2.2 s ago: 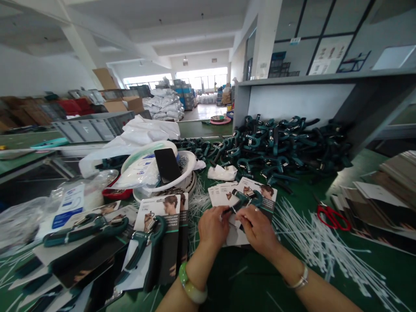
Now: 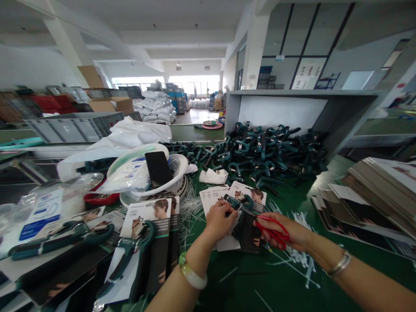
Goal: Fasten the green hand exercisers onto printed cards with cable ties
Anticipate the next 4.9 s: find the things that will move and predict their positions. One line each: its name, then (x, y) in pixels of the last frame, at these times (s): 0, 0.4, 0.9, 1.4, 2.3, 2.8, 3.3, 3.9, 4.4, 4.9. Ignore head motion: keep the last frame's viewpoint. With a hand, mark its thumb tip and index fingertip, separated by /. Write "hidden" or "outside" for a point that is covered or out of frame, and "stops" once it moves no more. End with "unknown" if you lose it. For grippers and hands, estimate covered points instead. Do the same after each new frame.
green hand exerciser on printed card: (244, 214) (246, 213) (246, 213) (240, 212) (229, 213) (123, 239) (126, 227) (120, 237) stops
red scissors: (270, 228) (267, 227) (267, 227) (261, 223) (303, 218) (310, 218) stops
stack of printed cards: (226, 224) (226, 224) (226, 224) (226, 224) (226, 224) (231, 221) (232, 222) (227, 220) (233, 241) (241, 222)
left hand: (235, 212)/(236, 215) (236, 213)/(237, 216) (236, 213)/(236, 217) (227, 214)/(222, 211) (207, 211)/(206, 207) (105, 261)/(90, 252) (140, 241)/(136, 227) (221, 216)/(210, 201) (227, 231)/(215, 209) (220, 213)/(212, 201)
right hand: (257, 219)/(258, 225) (256, 224)/(252, 224) (250, 222)/(260, 229) (254, 242)/(255, 227) (295, 217)/(294, 209) (248, 223)/(249, 213) (247, 227)/(249, 211) (250, 226)/(249, 215) (254, 237)/(255, 221) (249, 237)/(252, 214)

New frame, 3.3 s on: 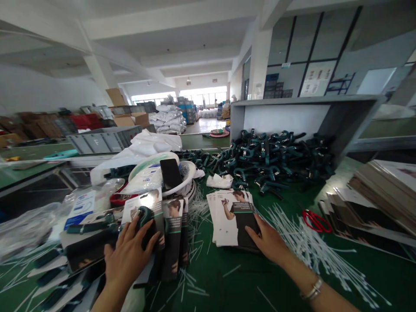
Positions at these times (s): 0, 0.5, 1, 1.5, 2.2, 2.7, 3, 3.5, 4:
green hand exerciser on printed card: (143, 224) (139, 231) stops
stack of printed cards: (234, 220) (228, 217) (231, 234) (238, 217) (246, 218) (239, 232) stops
printed card: hidden hidden hidden hidden hidden (241, 219) (240, 212) (243, 213) (241, 208)
white cable tie: hidden hidden hidden hidden hidden (290, 202) (272, 201) (253, 218) (251, 205)
left hand: (154, 233)/(151, 222) (225, 216)/(215, 203) (229, 228)/(219, 210) (223, 213)/(217, 203) (231, 214)/(220, 202) (231, 213)/(223, 206) (230, 204)/(224, 199) (237, 208)/(231, 199) (235, 205)/(229, 193)
right hand: (248, 226)/(251, 212) (251, 225)/(251, 216) (254, 235)/(257, 222) (250, 235)/(254, 215) (300, 229)/(303, 228) (292, 211)/(293, 215) (273, 205)/(276, 211) (258, 220)/(256, 223) (268, 222)/(262, 223)

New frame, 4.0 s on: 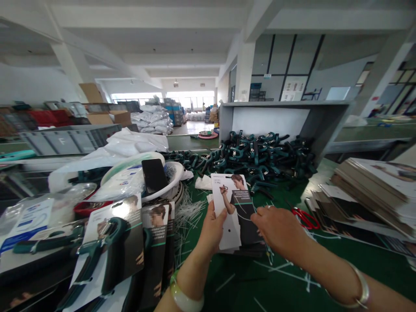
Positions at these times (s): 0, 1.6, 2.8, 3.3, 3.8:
printed card: (235, 210) (234, 213) (217, 207) (230, 212) (245, 212)
white cable tie: (246, 206) (225, 210) (235, 204) (233, 202) (235, 208)
left hand: (229, 207)/(221, 194) (225, 216)/(227, 202) (217, 215)/(218, 207) (222, 215)/(225, 208) (232, 217)/(226, 202)
right hand: (264, 223)/(258, 225) (238, 209)/(232, 209) (231, 210)/(222, 209) (231, 202)/(229, 200) (268, 193)/(261, 186)

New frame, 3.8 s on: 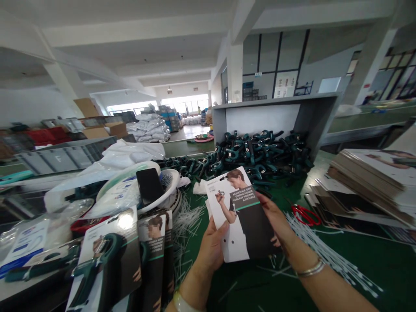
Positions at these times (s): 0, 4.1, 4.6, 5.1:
printed card: (240, 215) (246, 234) (243, 232) (244, 235)
white cable tie: (231, 212) (229, 228) (225, 227) (222, 224)
left hand: (228, 222)/(222, 206) (236, 230)/(238, 228) (235, 223)/(233, 225) (231, 222)/(229, 227)

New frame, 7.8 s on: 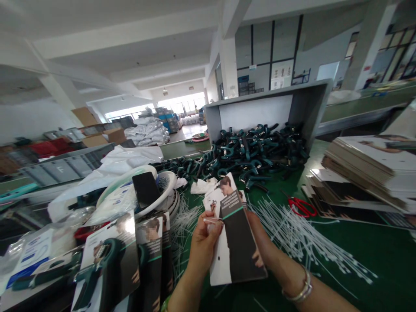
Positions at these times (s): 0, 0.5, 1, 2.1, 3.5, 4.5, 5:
printed card: (235, 232) (232, 231) (219, 225) hidden (221, 221) (221, 220) (225, 222)
white cable tie: hidden hidden hidden (259, 205) (225, 225) (223, 227) (223, 236)
left hand: (219, 222)/(217, 217) (217, 219)/(218, 220) (209, 218)/(211, 217) unknown

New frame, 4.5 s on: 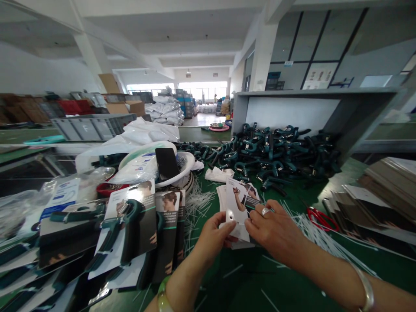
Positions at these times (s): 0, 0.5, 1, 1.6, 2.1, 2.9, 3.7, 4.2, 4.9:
printed card: (244, 211) (247, 213) (250, 211) (260, 208) (264, 211) (261, 207) (261, 208) (259, 207) (251, 221)
white cable tie: (247, 218) (244, 226) (237, 224) (255, 219) (272, 227) (270, 224) (270, 225) (271, 227) (250, 233)
left hand: (239, 221)/(236, 217) (243, 232)/(240, 226) (241, 225)/(234, 225) (260, 228)/(257, 220) (272, 226)/(275, 227) (271, 221)/(267, 230) (271, 221)/(265, 230) (273, 224)/(265, 232) (255, 235)/(251, 234)
right hand: (253, 223)/(251, 226) (255, 229)/(248, 228) (259, 234)/(254, 220) (270, 230)/(265, 211) (272, 229)/(264, 213) (275, 228)/(265, 214) (275, 228)/(265, 216) (274, 229)/(263, 217) (272, 240)/(253, 223)

